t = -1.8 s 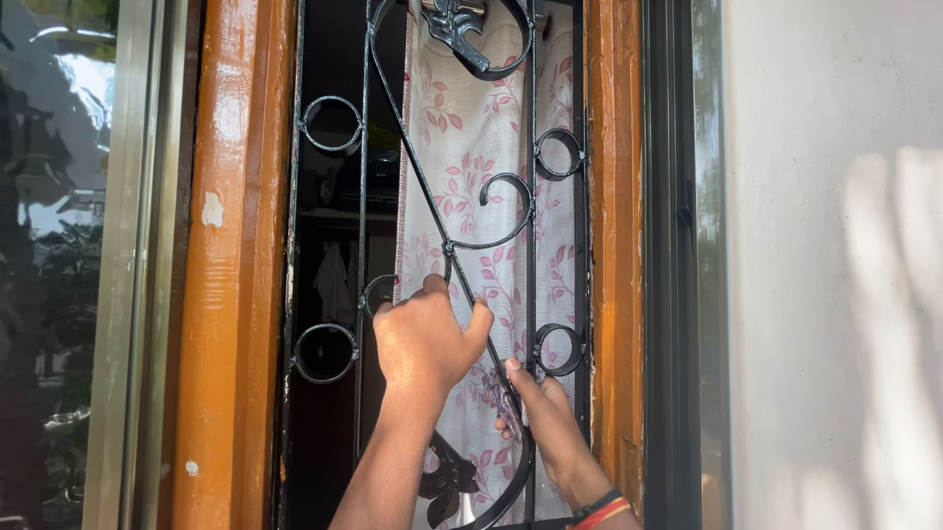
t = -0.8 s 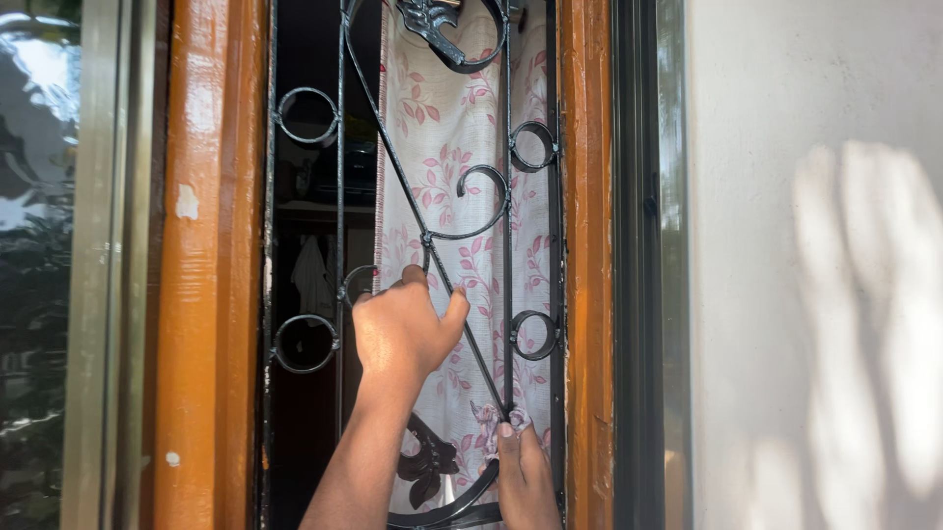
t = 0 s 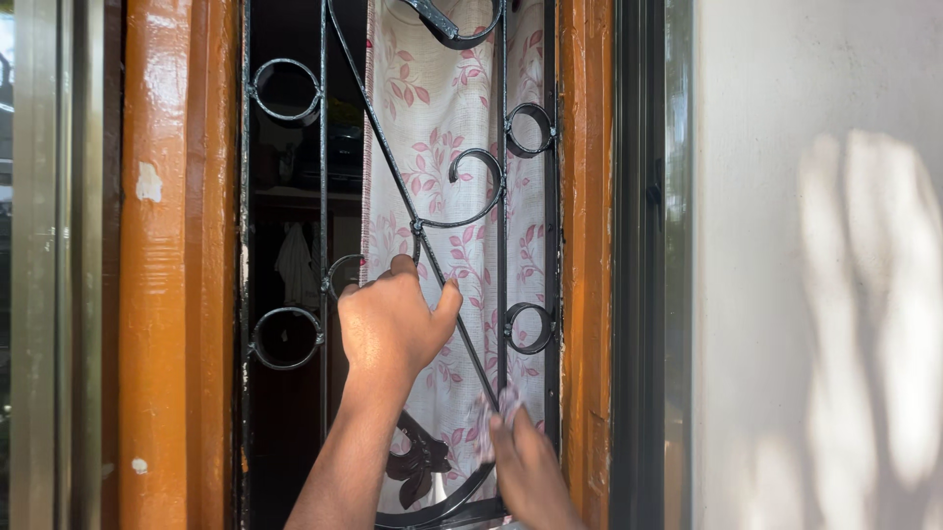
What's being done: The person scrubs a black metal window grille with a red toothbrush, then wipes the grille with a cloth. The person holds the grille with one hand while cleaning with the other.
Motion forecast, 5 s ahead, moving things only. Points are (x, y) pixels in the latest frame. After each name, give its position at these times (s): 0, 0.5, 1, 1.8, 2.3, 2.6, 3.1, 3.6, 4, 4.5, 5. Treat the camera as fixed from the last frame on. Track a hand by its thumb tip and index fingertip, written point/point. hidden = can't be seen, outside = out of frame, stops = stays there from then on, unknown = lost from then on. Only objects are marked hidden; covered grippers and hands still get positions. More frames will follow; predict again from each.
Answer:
small purple and white cloth: (501, 415) (512, 459) (500, 494) (549, 411) (545, 431) (546, 452) (534, 429) (522, 407) (506, 392) (507, 384) (524, 409)
left hand: (450, 283)/(405, 284) (449, 285)/(404, 290) (450, 290)/(405, 295) (453, 315)/(413, 319) (447, 317)/(406, 318) (445, 316)/(405, 313) (451, 308)/(409, 312) stops
right hand: (497, 418)/(501, 420) (491, 498)/(505, 468) (523, 517)/(531, 508) (563, 477)/(548, 424) (560, 478)/(539, 413) (576, 524)/(542, 483) (554, 509)/(542, 487) (526, 426)/(528, 405) (488, 404)/(493, 381) (504, 399)/(506, 377) (529, 423)/(525, 398)

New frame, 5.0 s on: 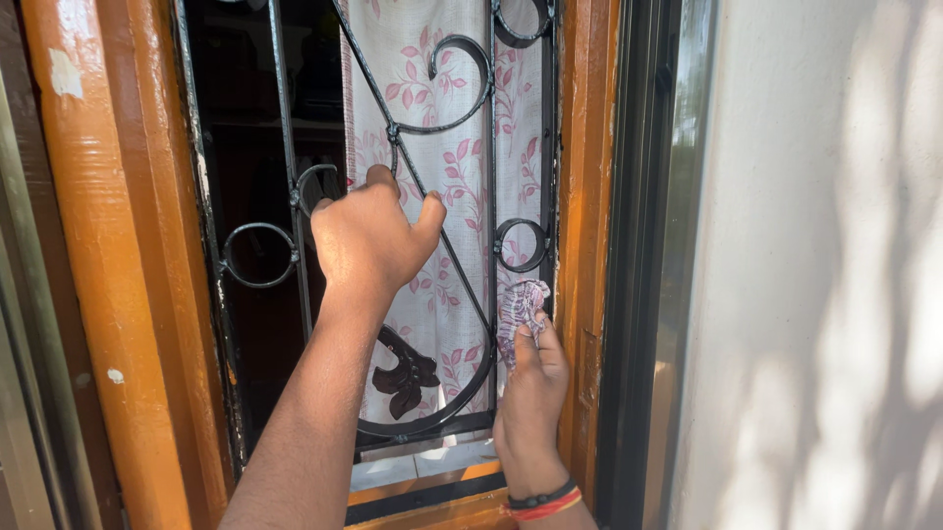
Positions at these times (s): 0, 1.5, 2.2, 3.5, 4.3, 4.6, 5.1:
small purple and white cloth: (522, 312) (502, 213) (523, 208) (539, 227) (502, 229) (527, 95) outside
left hand: (430, 198)/(385, 206) (426, 191)/(379, 197) (429, 190)/(382, 196) (424, 189)/(378, 195) (426, 187)/(370, 189) (420, 176)/(367, 178) (417, 174)/(368, 181)
right hand: (526, 326)/(524, 301) (537, 240)/(526, 185) (547, 205)/(525, 176) (562, 231)/(563, 214) (512, 218)/(507, 205) (533, 100)/(523, 92) (506, 1)/(489, 1)

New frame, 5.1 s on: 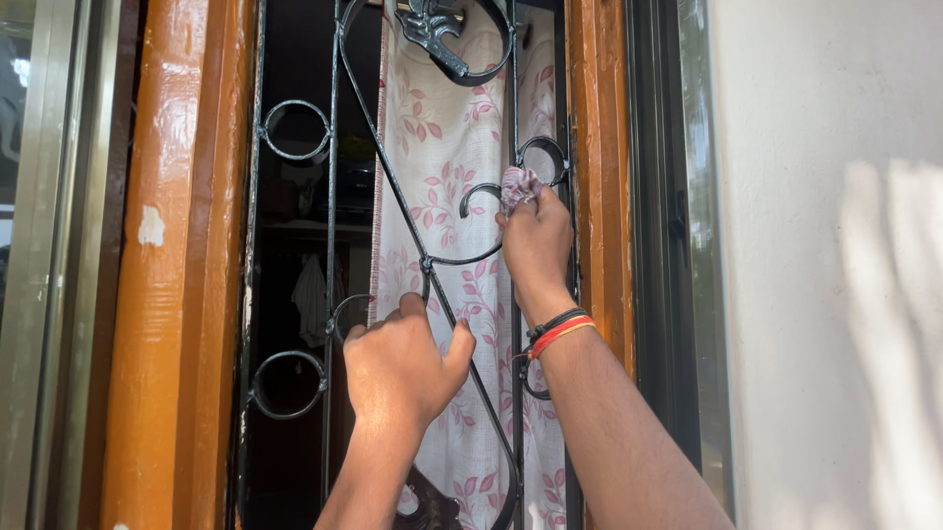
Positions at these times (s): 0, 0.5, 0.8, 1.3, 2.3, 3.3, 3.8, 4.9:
small purple and white cloth: (519, 188) (528, 183) (519, 190) (518, 232) (514, 296) (520, 212) (517, 191) (512, 340)
left hand: (461, 326)/(415, 332) (457, 321)/(413, 329) (461, 321)/(417, 329) (460, 321)/(414, 325) (456, 323)/(408, 317) stops
right hand: (528, 196)/(513, 194) (530, 184)/(499, 192) (520, 190)/(502, 209) (526, 231)/(503, 259) (501, 302)/(520, 318) (504, 246)/(514, 201) (526, 162)/(488, 193) (517, 355)/(525, 307)

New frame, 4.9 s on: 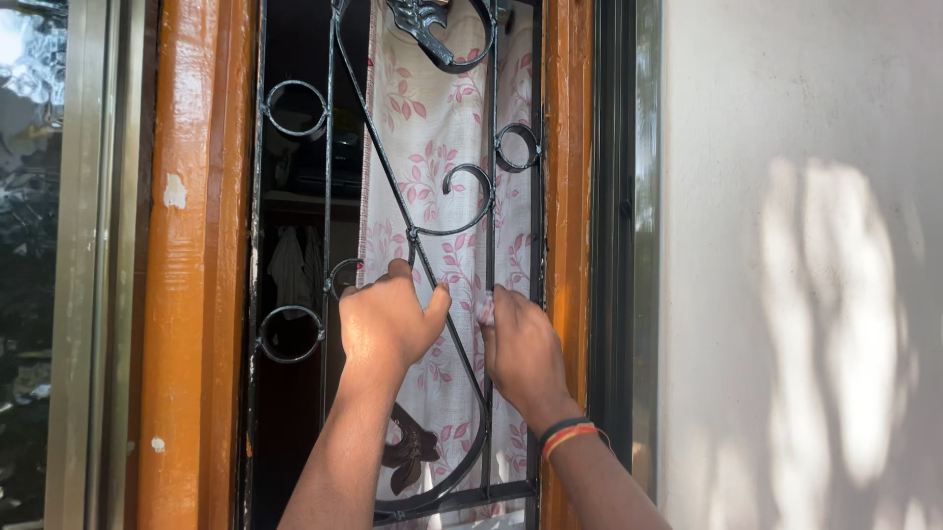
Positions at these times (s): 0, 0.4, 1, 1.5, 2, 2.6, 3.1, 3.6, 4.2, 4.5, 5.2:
small purple and white cloth: (486, 309) (521, 262) (516, 180) (483, 215) (480, 322) (526, 210) (521, 195) (512, 171) (514, 195) (506, 249) (510, 260)
left hand: (441, 286)/(398, 284) (439, 290)/(397, 284) (438, 284)/(398, 290) (431, 280)/(392, 287) (427, 292)/(387, 291) (423, 286)/(387, 289) stops
right hand: (491, 322)/(499, 282) (509, 275)/(522, 270) (506, 179)/(512, 169) (475, 218)/(489, 197) (494, 338)/(487, 280) (542, 205)/(529, 180) (505, 247)/(508, 246) (504, 238)/(506, 224) (514, 252)/(504, 247) (520, 297)/(508, 287) (524, 301)/(521, 296)

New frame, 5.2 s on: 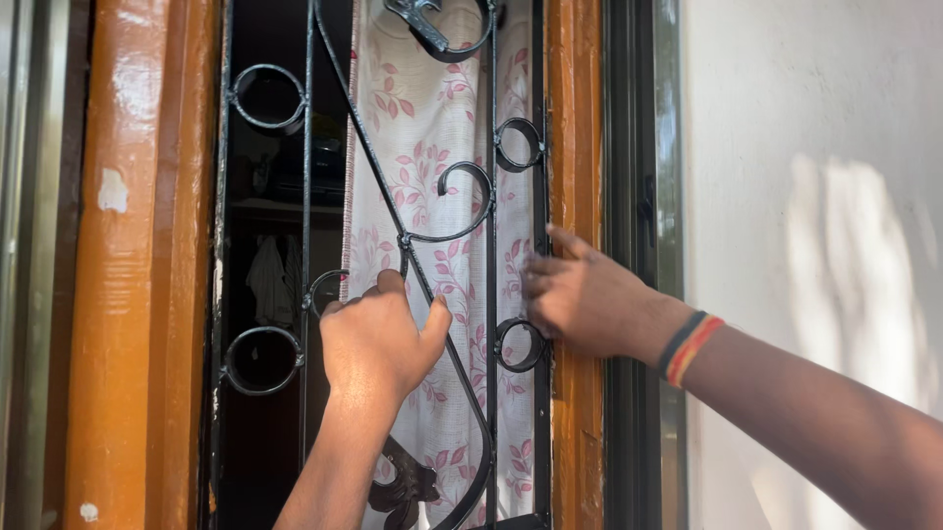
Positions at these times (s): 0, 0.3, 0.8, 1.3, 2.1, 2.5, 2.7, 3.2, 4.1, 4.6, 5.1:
small purple and white cloth: (530, 272) (527, 239) (528, 233) (534, 253) (521, 212) (522, 200) (518, 211) (520, 219) (513, 228) (520, 245) (482, 178)
right hand: (548, 318)/(543, 312) (552, 264)/(542, 269) (548, 231)/(549, 229) (554, 264)/(553, 262) (530, 266)/(538, 222) (517, 252)/(538, 226) (520, 252)/(536, 217) (521, 263)/(533, 228) (537, 262)/(540, 239) (542, 230)/(532, 218) (494, 177)/(480, 188)

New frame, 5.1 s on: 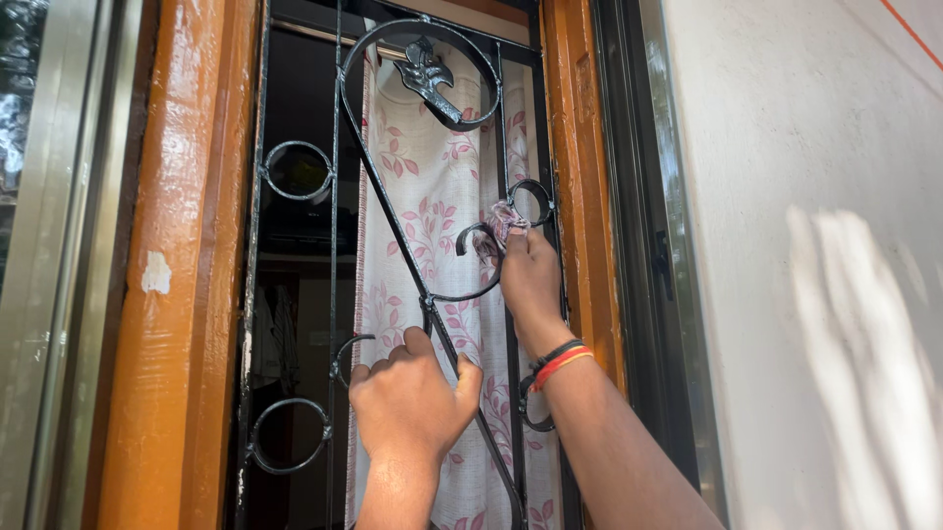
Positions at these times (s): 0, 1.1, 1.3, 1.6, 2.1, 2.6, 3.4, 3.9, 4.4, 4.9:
small purple and white cloth: (500, 230) (490, 303) (499, 317) (510, 340) (519, 358) (508, 320) (488, 283) (523, 246) (473, 287) (600, 325)
left hand: (459, 358)/(418, 365) (457, 350)/(416, 358) (458, 347)/(417, 357) (457, 349)/(415, 357) (489, 402)/(402, 323) (512, 340)/(494, 307) (463, 297)/(461, 290) (504, 281)/(507, 245) (438, 292)/(442, 291) (575, 312)/(585, 299)
right hand: (512, 229)/(497, 240) (502, 287)/(510, 300) (501, 313)/(515, 327) (501, 348)/(517, 354) (526, 364)/(530, 350) (512, 331)/(489, 330) (621, 245)/(619, 216) (620, 240)/(618, 214) (615, 254)/(617, 221) (618, 253)/(618, 226)

